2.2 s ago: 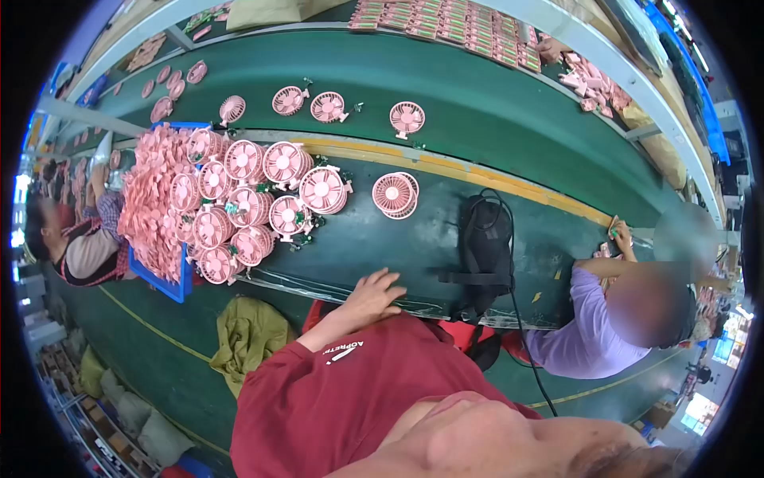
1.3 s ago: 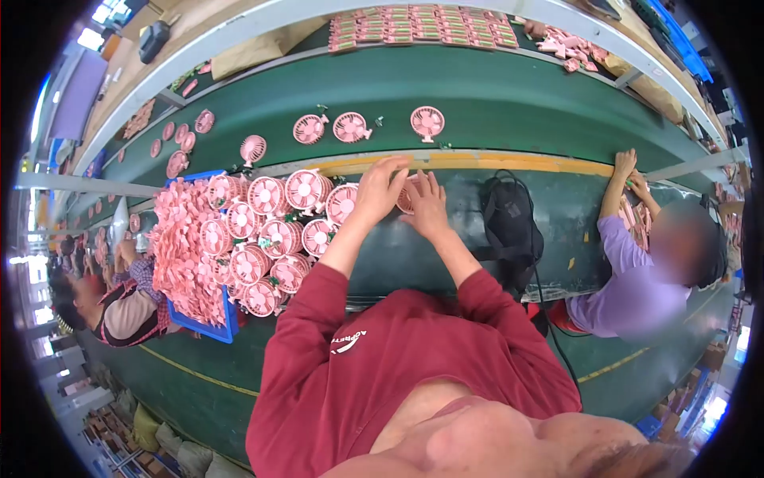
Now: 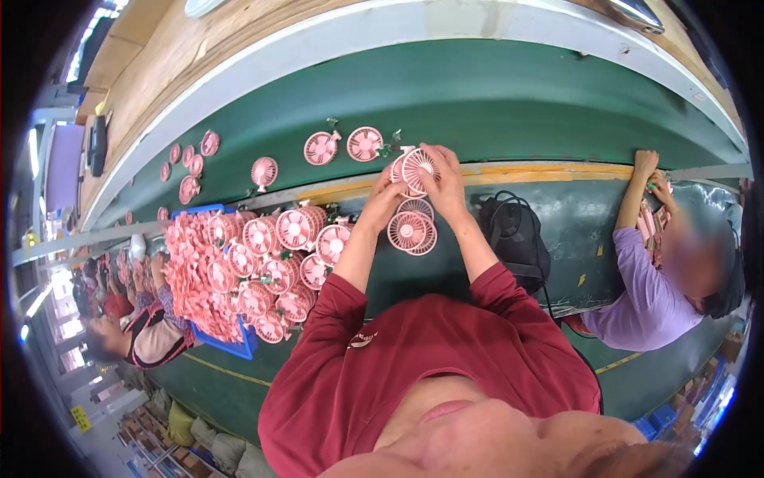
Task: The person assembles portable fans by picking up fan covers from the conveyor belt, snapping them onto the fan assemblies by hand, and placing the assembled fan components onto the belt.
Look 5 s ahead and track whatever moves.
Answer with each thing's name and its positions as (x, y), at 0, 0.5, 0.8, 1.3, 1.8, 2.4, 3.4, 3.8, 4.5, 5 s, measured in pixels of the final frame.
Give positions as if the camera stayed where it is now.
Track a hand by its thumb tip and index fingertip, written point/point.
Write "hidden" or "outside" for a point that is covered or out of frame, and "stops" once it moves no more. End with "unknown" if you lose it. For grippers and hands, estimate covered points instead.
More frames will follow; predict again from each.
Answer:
pink fan assembly: (402, 171) (394, 213) (416, 190) (653, 144) stops
pink fan assembly: (364, 143) (364, 143) (364, 143) (407, 137) (404, 151) (401, 232) (494, 140) stops
pink fan assembly: (320, 148) (320, 148) (320, 148) (320, 148) (320, 148) (320, 148) (394, 134) (407, 137) (405, 213) (420, 193)
pink fan cover: (420, 170) (401, 200) (405, 185) (653, 144) stops
pink fan cover: (407, 229) (407, 229) (407, 229) (407, 228) (419, 206) (404, 228) (495, 140) stops
pink fan cover: (415, 210) (415, 210) (415, 210) (415, 210) (415, 210) (415, 210) (415, 210) (429, 179) (410, 216) (423, 193)
left hand: (402, 177)/(404, 159) (372, 187)/(382, 175) (390, 174)/(385, 163) (404, 133)/(411, 122) (385, 142)/(384, 139) (373, 204)/(401, 198) (385, 130)/(374, 118) (393, 128)/(386, 124) (387, 196)/(406, 194) (409, 208)/(402, 195)
right hand: (419, 172)/(423, 148) (392, 218)/(402, 176) (402, 189)/(403, 168) (406, 242)/(401, 213) (412, 215)/(409, 200) (399, 241)/(402, 195) (424, 197)/(433, 168) (429, 180)/(435, 176) (396, 237)/(398, 198) (418, 213)/(418, 186)

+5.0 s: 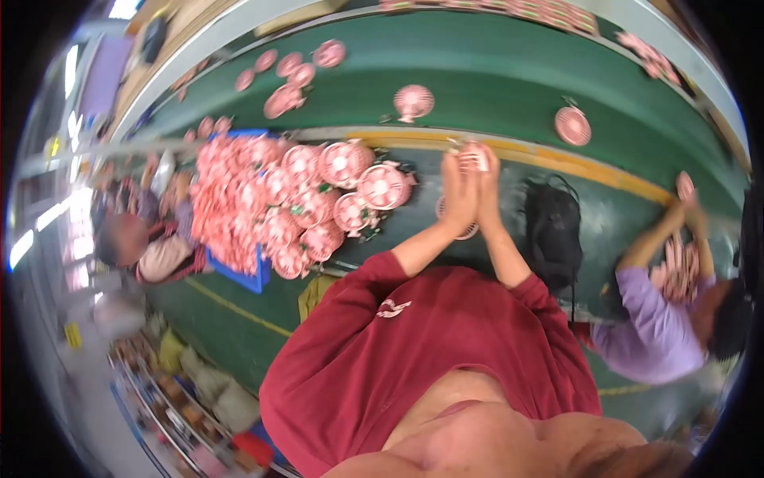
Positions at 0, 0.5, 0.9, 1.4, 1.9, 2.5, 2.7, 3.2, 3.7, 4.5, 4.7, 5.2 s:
pink fan assembly: (473, 159) (471, 126) (552, 102) (552, 102) (552, 102) (552, 102) (552, 102) (552, 102) (552, 102) (552, 102) (552, 102) hidden
pink fan assembly: (413, 102) (413, 102) (428, 99) (444, 97) (446, 198) (457, 205) (468, 202) (475, 190) (455, 149) (493, 78) stops
pink fan assembly: (330, 54) (330, 54) (330, 54) (330, 54) (330, 54) (330, 54) (330, 54) (330, 54) (330, 54) (413, 43) (418, 47) (382, 187)
pink fan cover: (476, 159) (475, 125) (552, 102) (552, 102) (552, 102) (552, 102) (552, 102) (552, 102) (552, 102) (552, 102) (552, 102) hidden
pink fan cover: (461, 222) (461, 222) (461, 222) (473, 189) (472, 179) (460, 202) (467, 199) (475, 187) (458, 150) (493, 78) stops
left hand: (468, 163)/(462, 149) (467, 136)/(457, 120) (452, 109)/(437, 81) (454, 93)/(441, 77) (443, 161)/(463, 166) (438, 166)/(459, 172) (449, 161)/(465, 165) (451, 154)/(461, 145) (444, 143)/(450, 134) (416, 49)/(408, 43) (420, 59)/(412, 54) (381, 79)/(384, 71)
right hand: (476, 170)/(479, 145) (476, 125)/(471, 120) (458, 197)/(464, 166) (467, 189)/(469, 166) (468, 177)/(475, 153) (451, 210)/(463, 174) (462, 183)/(462, 156) (469, 167)/(460, 139) (457, 153)/(454, 133) (455, 141)/(458, 125) stops

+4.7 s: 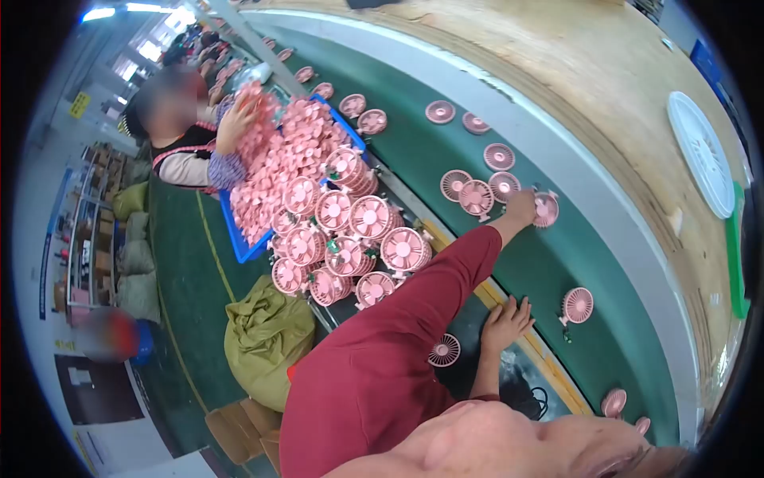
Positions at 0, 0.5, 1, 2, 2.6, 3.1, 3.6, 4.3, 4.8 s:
pink fan assembly: (543, 208) (419, 304) stops
pink fan assembly: (475, 197) (475, 197) (475, 197) (475, 197) (511, 275) (357, 301) (364, 296) stops
pink fan assembly: hidden hidden hidden (403, 366) (366, 298) (372, 298) hidden hidden hidden
pink fan assembly: (372, 122) (372, 122) (372, 122) (372, 122) (372, 122) (372, 122) (372, 122) (372, 122) (436, 176)
pink fan cover: (444, 350) (444, 350) (444, 350) (444, 350) (444, 350) (444, 350) (443, 348) (484, 286) (468, 302)
left hand: (531, 207)/(529, 198) (493, 204)/(500, 198) (486, 210)/(486, 201) (397, 340)/(400, 335) (358, 308)/(353, 288) (345, 319)/(340, 294) (340, 323)/(340, 305) (421, 199)/(438, 188) (443, 167)/(444, 161)
right hand: (500, 307)/(513, 297) (500, 306)/(511, 297) (499, 306)/(511, 297) (504, 310)/(517, 299) (514, 280)/(522, 278) (376, 328)/(374, 317) (427, 362)/(443, 341) (488, 281)/(487, 279) (450, 314)/(467, 286)

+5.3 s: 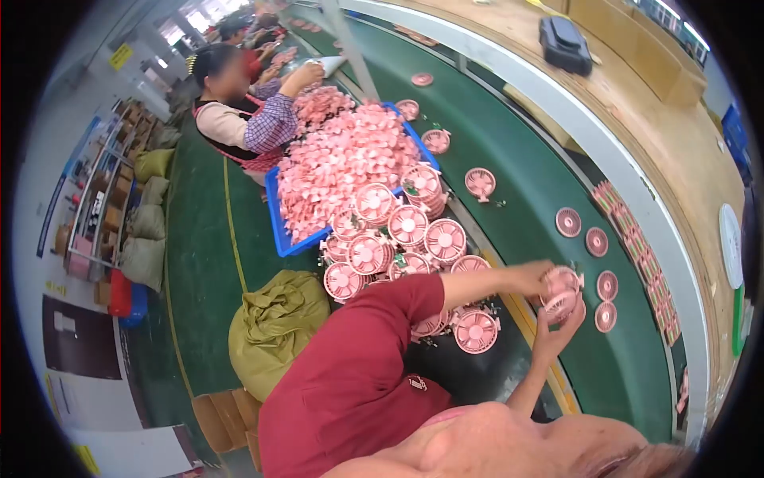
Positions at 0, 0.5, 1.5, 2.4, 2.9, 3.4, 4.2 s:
pink fan assembly: (561, 284) (524, 323) (601, 392) hidden hidden (607, 434) (607, 434)
pink fan assembly: (480, 182) (480, 182) (480, 182) hidden hidden (552, 267) (494, 354)
pink fan cover: (559, 307) (535, 325) (599, 392) hidden hidden (607, 434) (607, 434)
stack of pink fan covers: hidden hidden hidden hidden hidden (607, 356) (498, 360)
left hand: (549, 292)/(553, 277) (525, 295)/(537, 308) (523, 331)/(533, 322) (515, 232)/(521, 224) (551, 233)/(553, 228) (532, 263)/(537, 246) (468, 302)/(498, 304)
right hand: (544, 311)/(578, 297) (504, 334)/(546, 305) (605, 373)/(621, 378) (619, 286)/(635, 281) (619, 279)/(635, 273) (590, 358)/(619, 345) (487, 368)/(498, 349)

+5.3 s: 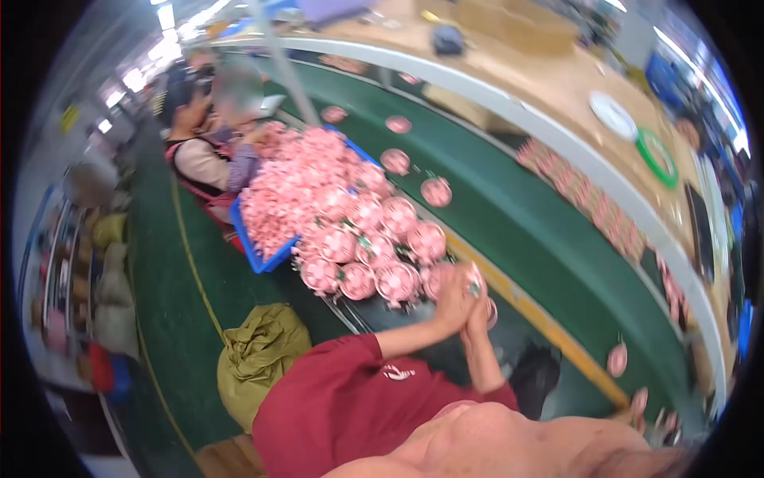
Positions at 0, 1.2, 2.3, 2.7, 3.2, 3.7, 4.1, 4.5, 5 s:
pink fan assembly: (437, 281) (429, 294) (437, 338) (435, 330) (441, 313) (496, 295) (555, 311) stops
pink fan assembly: (474, 284) (581, 303) stops
pink fan assembly: (437, 191) (437, 191) (437, 191) (437, 191) (437, 191) (437, 191) (498, 235) (508, 233) (500, 266)
pink fan cover: hidden (463, 308) (457, 325) (441, 328) (445, 316) (498, 296) (555, 311) stops
pink fan cover: hidden hidden hidden (475, 307) (475, 307) (475, 307) (475, 307) (474, 304) (513, 298)
left hand: (475, 288)/(470, 267) (425, 279)/(421, 278) (441, 307)/(444, 299) (443, 304)/(444, 295) (454, 298)/(459, 285) (495, 283)/(490, 262) (485, 238)/(482, 226) (499, 233)/(495, 226) (485, 250)/(496, 255)
right hand: (478, 281)/(468, 269) (468, 315)/(472, 301) (463, 314)/(475, 295) (443, 324)/(457, 306) (459, 315)/(467, 290) (514, 285)/(517, 279) (481, 307)/(500, 286) (465, 310)/(472, 293) (510, 295)/(515, 284)

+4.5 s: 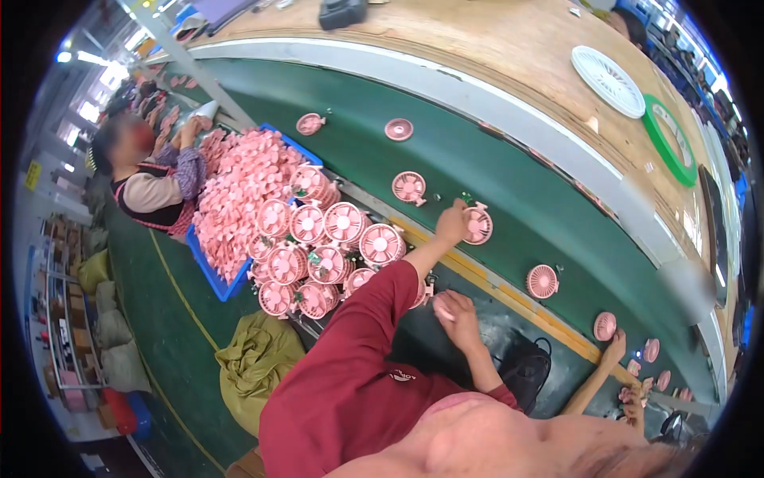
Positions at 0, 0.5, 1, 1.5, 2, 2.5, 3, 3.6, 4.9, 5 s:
pink fan assembly: (475, 225) (488, 309) (473, 379) (507, 378) (501, 338) (499, 296) (586, 314) stops
pink fan assembly: (408, 186) (408, 186) (408, 186) (408, 186) (408, 186) (408, 186) (463, 222) (470, 235) (441, 291) (451, 290)
pink fan cover: (445, 307) (488, 304) (446, 329) (471, 329) (479, 317) (492, 292) (586, 314) stops
pink fan cover: hidden hidden hidden hidden hidden hidden (467, 324) (493, 312) (456, 302) (463, 300)
left hand: (467, 219)/(461, 210) (448, 252)/(463, 254) (424, 292)/(443, 293) (446, 292)/(459, 288) (466, 310)/(464, 286) (474, 283)/(475, 270) (474, 223)/(483, 207) (475, 230)/(476, 229) (441, 286)/(447, 274) (447, 283)/(450, 273)
right hand: (436, 316)/(441, 296) (483, 301)/(489, 286) (420, 331)/(446, 297) (450, 318)/(470, 288) (468, 292)/(451, 282) (483, 286)/(473, 271) (486, 307)/(510, 290) (484, 310)/(493, 295) (445, 313)/(466, 284) (452, 306)/(476, 278)

